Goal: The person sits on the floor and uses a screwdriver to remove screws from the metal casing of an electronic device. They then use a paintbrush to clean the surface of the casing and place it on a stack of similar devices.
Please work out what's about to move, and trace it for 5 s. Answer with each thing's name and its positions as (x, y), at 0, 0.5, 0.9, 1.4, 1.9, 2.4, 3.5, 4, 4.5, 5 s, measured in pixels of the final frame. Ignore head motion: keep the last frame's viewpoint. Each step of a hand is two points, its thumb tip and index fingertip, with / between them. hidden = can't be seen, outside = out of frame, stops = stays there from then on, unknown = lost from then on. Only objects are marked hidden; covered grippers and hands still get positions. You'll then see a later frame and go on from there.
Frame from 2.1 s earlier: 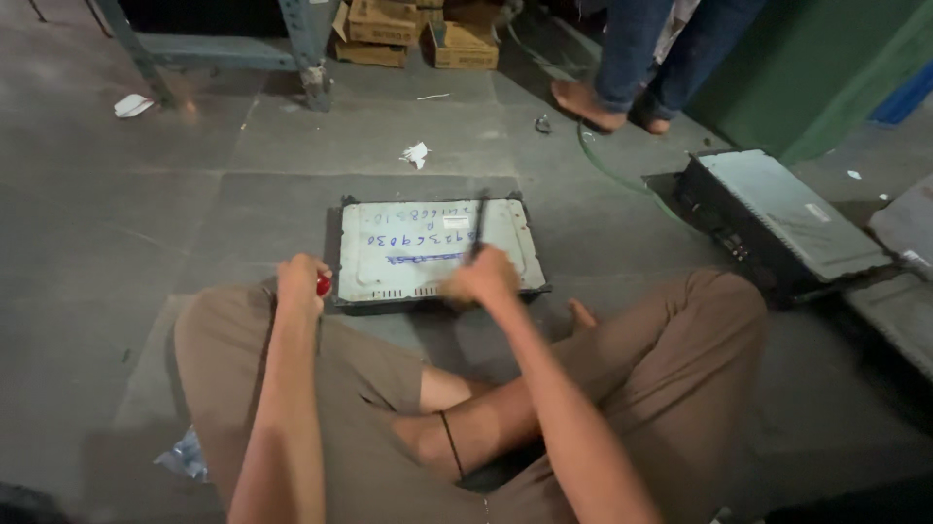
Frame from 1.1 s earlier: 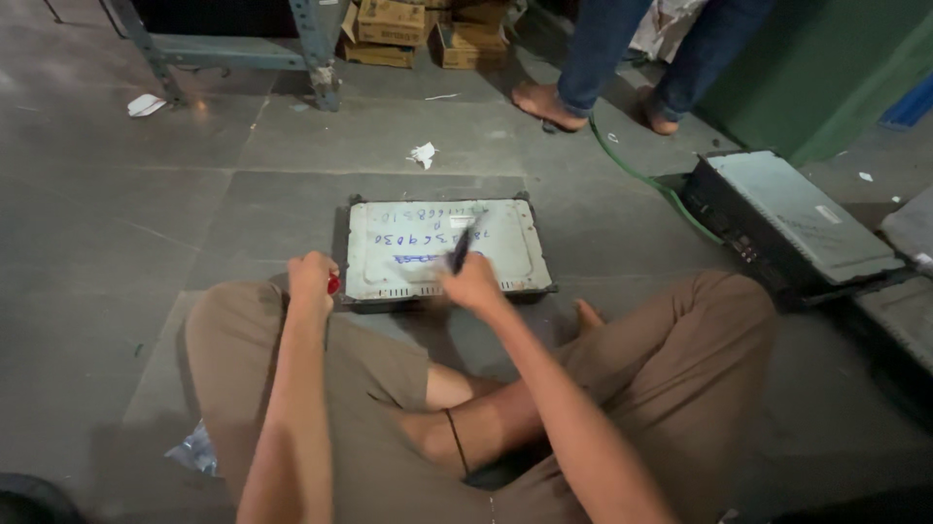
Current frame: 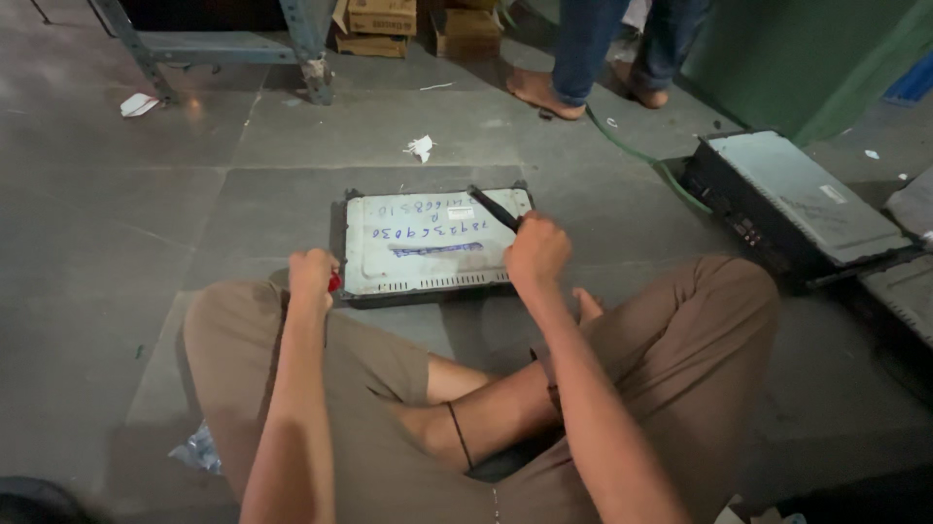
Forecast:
black-handled paintbrush: (516, 227) (493, 245) (465, 244) (481, 252) (508, 221) (462, 236) (329, 210) (327, 239) (340, 252) (369, 247)
red-handled screwdriver: (334, 281) (334, 284) (335, 281) (335, 279) (330, 270) hidden (489, 244) (505, 266) (506, 263) (469, 285)
left hand: (331, 258)/(330, 258) (332, 259)/(331, 262) (334, 259)/(326, 256) (331, 255)/(324, 251) (322, 244)/(310, 238) (445, 270)/(440, 242) (332, 220)/(315, 216) (347, 236)/(336, 217) (360, 254)/(347, 244) (383, 246)/(368, 241)
right hand: (514, 243)/(521, 236) (482, 254)/(492, 244) (452, 259)/(458, 248) (483, 262)/(486, 251) (504, 243)/(512, 238) (438, 238)/(452, 242) (490, 249)/(494, 242) (503, 271)/(501, 253) (508, 270)/(504, 256) (469, 296)/(470, 280)

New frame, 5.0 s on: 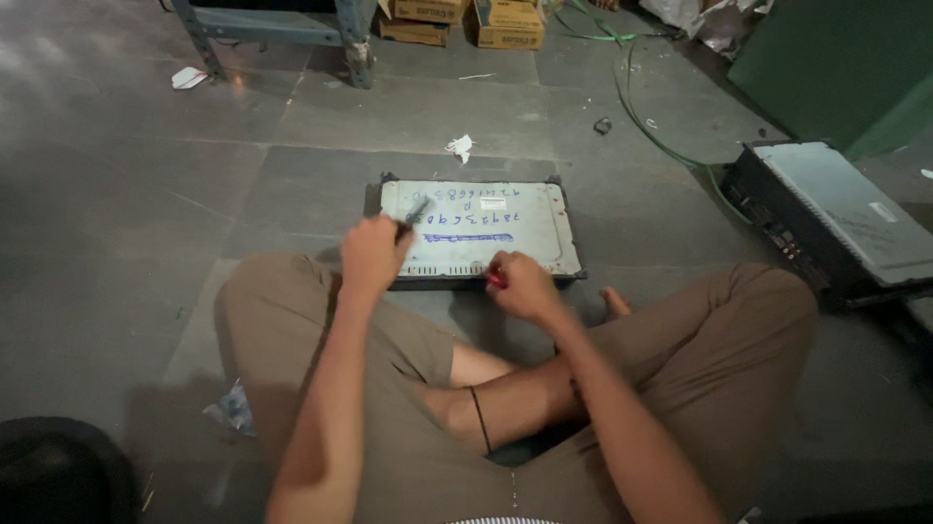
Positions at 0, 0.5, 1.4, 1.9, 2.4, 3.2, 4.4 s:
black-handled paintbrush: (398, 230) (379, 210) (414, 206) (386, 206) (440, 220) (537, 202) (564, 178)
red-handled screwdriver: (494, 277) (465, 306) (452, 324) stops
left hand: (412, 230)/(398, 224) (389, 219)/(380, 198) (396, 225)/(394, 214) (396, 224)/(391, 217) (419, 239)/(407, 219) (417, 269)/(403, 225) (433, 277)/(426, 250)
right hand: (493, 287)/(496, 271) (456, 316)/(461, 300) (392, 207)/(412, 201) (382, 216)/(387, 204) (444, 201)/(453, 205) (532, 206)/(526, 186) (548, 182)/(548, 188)

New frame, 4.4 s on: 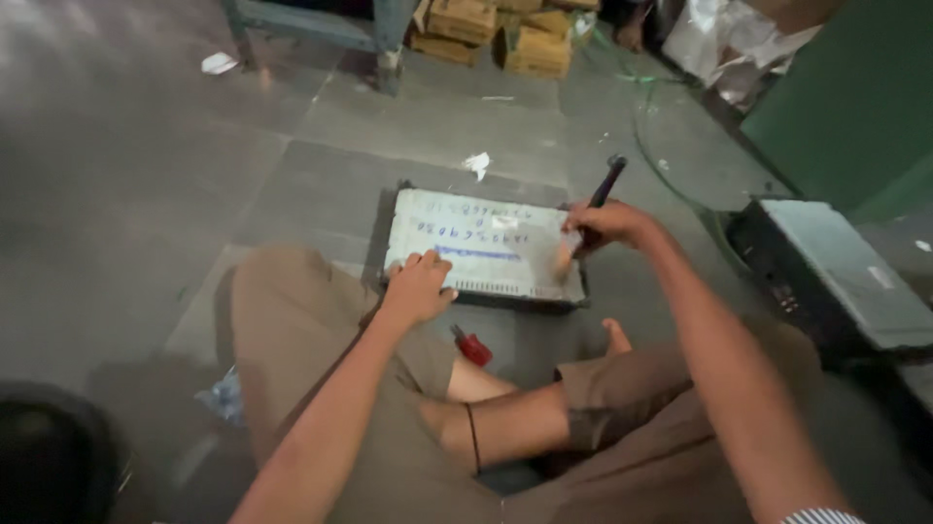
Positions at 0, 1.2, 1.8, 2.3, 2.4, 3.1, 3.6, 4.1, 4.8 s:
black-handled paintbrush: (588, 220) (572, 273) (524, 298) (484, 250) (508, 288) (518, 280) (524, 269) (509, 278) (557, 287)
left hand: (451, 302)/(447, 274) (472, 300)/(468, 262) (532, 323)/(527, 260) (483, 263)/(483, 235) (505, 296)/(521, 268) (504, 290)/(517, 268) (498, 283)/(505, 263) (494, 302)/(493, 275) (567, 290)/(550, 288)
right hand: (572, 222)/(570, 228) (565, 269)/(567, 270) (525, 279)/(529, 271) (562, 237)/(561, 225) (573, 236)/(571, 227) (527, 291)/(509, 255) (512, 276)/(508, 260) (498, 272)/(510, 260) (622, 237)/(615, 243)

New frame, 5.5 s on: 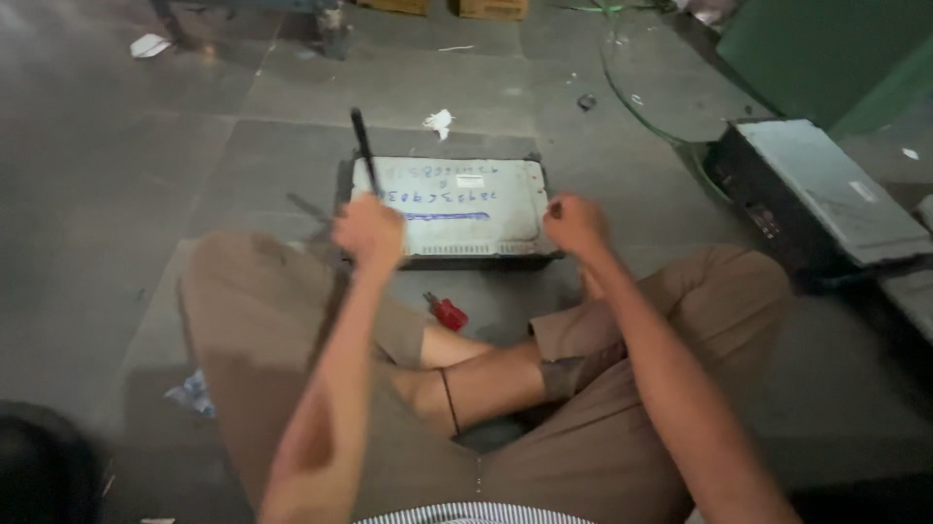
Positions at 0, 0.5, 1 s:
black-handled paintbrush: (376, 196) (447, 208) (458, 214)
left hand: (391, 218)/(380, 221) (467, 219)/(455, 229) (452, 237)/(450, 217)
right hand: (550, 216)/(552, 207) (525, 232)/(521, 215) (466, 226)/(465, 195)

